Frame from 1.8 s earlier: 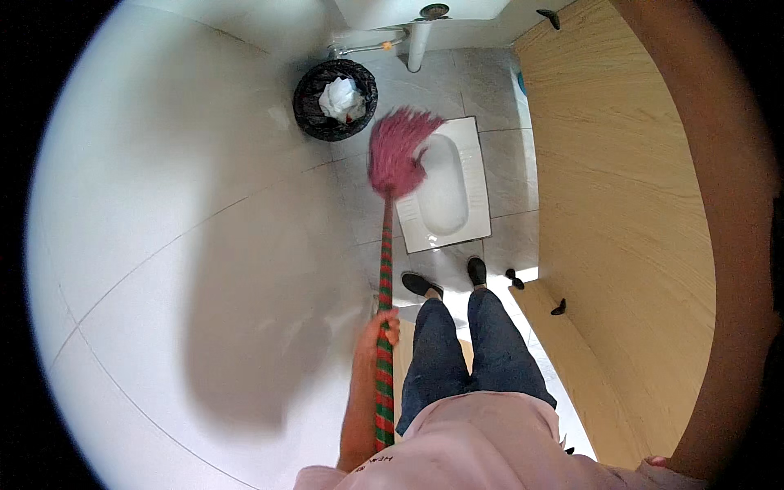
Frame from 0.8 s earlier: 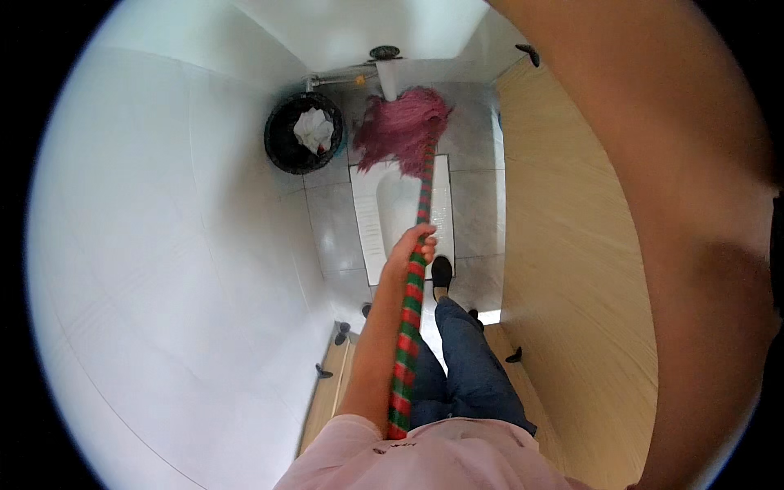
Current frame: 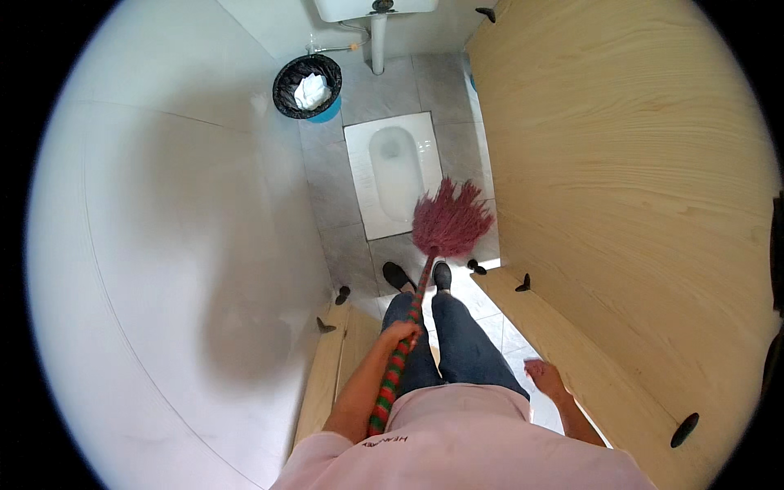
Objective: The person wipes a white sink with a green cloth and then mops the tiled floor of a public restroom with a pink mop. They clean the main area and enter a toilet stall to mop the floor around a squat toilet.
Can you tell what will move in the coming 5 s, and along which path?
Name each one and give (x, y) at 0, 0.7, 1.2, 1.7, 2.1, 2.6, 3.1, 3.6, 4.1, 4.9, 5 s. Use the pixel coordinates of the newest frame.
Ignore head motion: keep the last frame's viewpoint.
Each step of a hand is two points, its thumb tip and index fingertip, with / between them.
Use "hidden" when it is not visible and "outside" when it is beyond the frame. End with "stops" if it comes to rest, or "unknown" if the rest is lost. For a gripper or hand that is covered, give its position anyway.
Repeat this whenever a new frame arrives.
pink mop with red and green striped handle: (428, 269) (340, 275) (411, 345) (506, 357) (515, 406) (550, 381) (626, 338) (569, 381) (493, 427) (619, 358) (622, 357)
left hand: (420, 333)/(415, 335) (350, 304)/(351, 309) (426, 368)/(425, 371) (510, 380)/(507, 384) (516, 435)/(512, 431) (549, 466)/(545, 467) (624, 369)/(619, 373) (547, 442)/(545, 445) (522, 477)/(520, 477) (618, 381)/(616, 385) (620, 378)/(618, 384)
right hand: (530, 366)/(528, 363) (540, 377)/(538, 372) (554, 359)/(552, 354) (590, 371)/(588, 369) (550, 403)/(546, 396) (529, 412)/(525, 409) (601, 337)/(607, 332) (541, 385)/(544, 382) (468, 432)/(466, 430) (598, 356)/(602, 352) (601, 355)/(605, 351)

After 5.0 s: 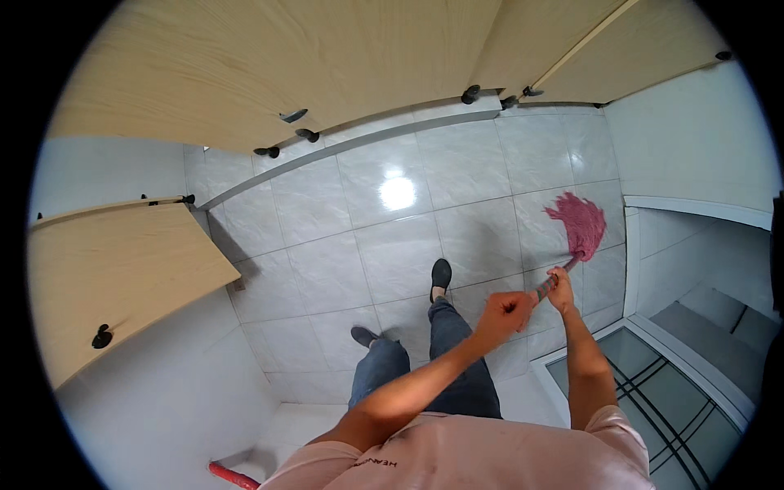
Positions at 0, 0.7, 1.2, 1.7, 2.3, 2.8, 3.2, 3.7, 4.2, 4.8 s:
pink mop with red and green striped handle: (566, 268) (276, 387) (268, 407) (481, 396) (515, 381) (287, 450) (267, 428) (321, 309) (578, 178) (300, 266)
left hand: (522, 301)/(517, 322) outside outside (389, 466)/(403, 473) (456, 437)/(453, 446) outside outside (221, 475)/(240, 474) (543, 186)/(546, 207) (209, 421)/(229, 434)
right hand: (540, 285)/(544, 273) (279, 412)/(272, 404) (274, 431)/(269, 425) (471, 379)/(471, 370) (502, 374)/(505, 367) (305, 465)/(298, 462) (293, 450)/(287, 447) (319, 351)/(312, 347) (557, 206)/(559, 197) (304, 312)/(298, 308)

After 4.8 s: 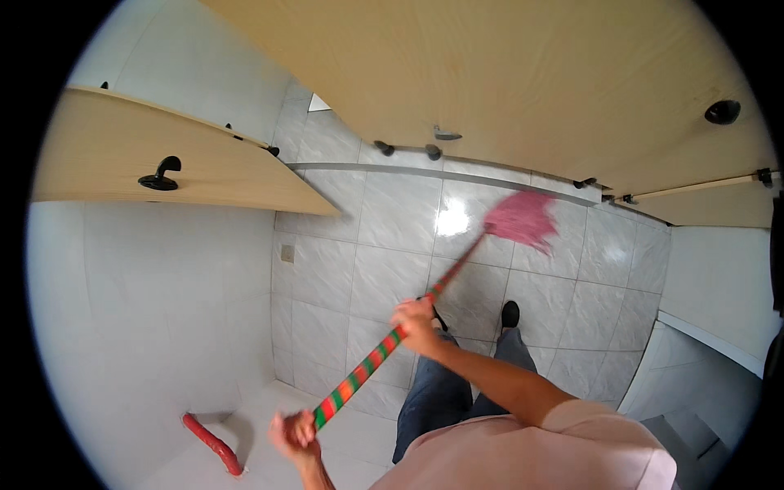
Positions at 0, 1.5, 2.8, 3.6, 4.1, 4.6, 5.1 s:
pink mop with red and green striped handle: (439, 288) (659, 363) (522, 399) (531, 408) (539, 334) (513, 227) (471, 129)
wooden stall door with black knob: (582, 86) (582, 86) outside (352, 150) (128, 192) stops
left hand: (275, 416)/(292, 434) (657, 376)/(643, 390) (479, 474)/(469, 478) (509, 464)/(505, 465) (522, 434)/(522, 437) (516, 324)/(517, 337) (465, 189)/(483, 197)
right hand: (400, 326)/(399, 321) (614, 355)/(623, 350) (750, 144)/(749, 130) outside unknown

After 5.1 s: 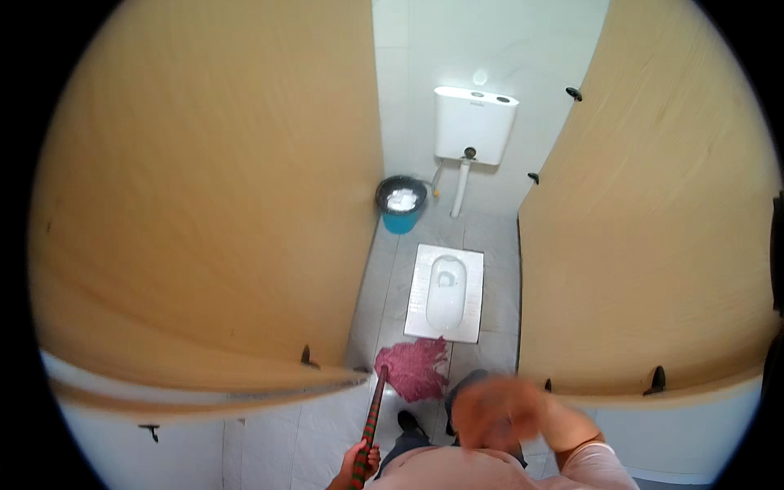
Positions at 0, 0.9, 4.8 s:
pink mop with red and green striped handle: (377, 398) (437, 242) (452, 276)
left hand: (364, 442)/(376, 447) (444, 256)/(445, 258) (449, 298)/(458, 309)
right hand: (487, 427)/(478, 427) (492, 100)/(497, 94) (493, 102)/(499, 95)

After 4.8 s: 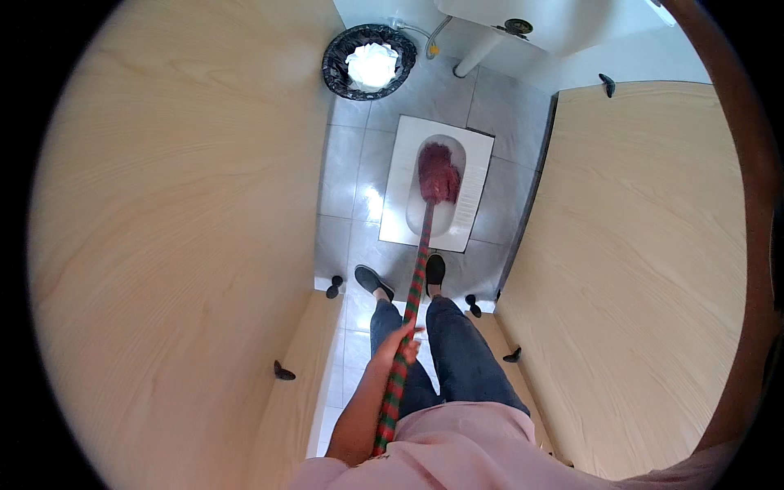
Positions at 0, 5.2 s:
pink mop with red and green striped handle: (420, 263) (437, 223)
left hand: (413, 317)/(424, 326) (432, 255)/(425, 258)

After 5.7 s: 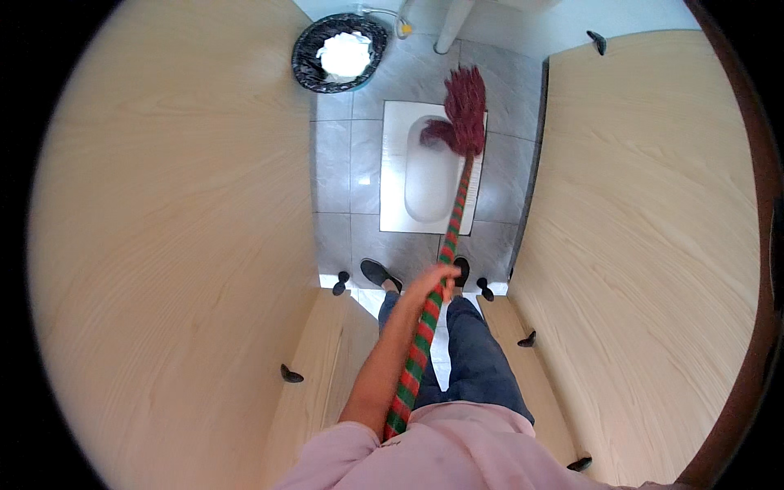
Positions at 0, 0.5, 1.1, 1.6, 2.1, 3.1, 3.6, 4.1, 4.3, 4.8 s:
pink mop with red and green striped handle: (453, 230) (379, 301) (371, 191) (342, 209) (333, 305) (438, 232) (470, 375) (408, 436) (381, 441) (378, 420)
left hand: (458, 269)/(449, 278) (388, 385)/(383, 386) (376, 218)/(365, 234) (347, 266)/(337, 281) (341, 372)/(344, 372) (357, 453)/(379, 414) outside outside outside outside

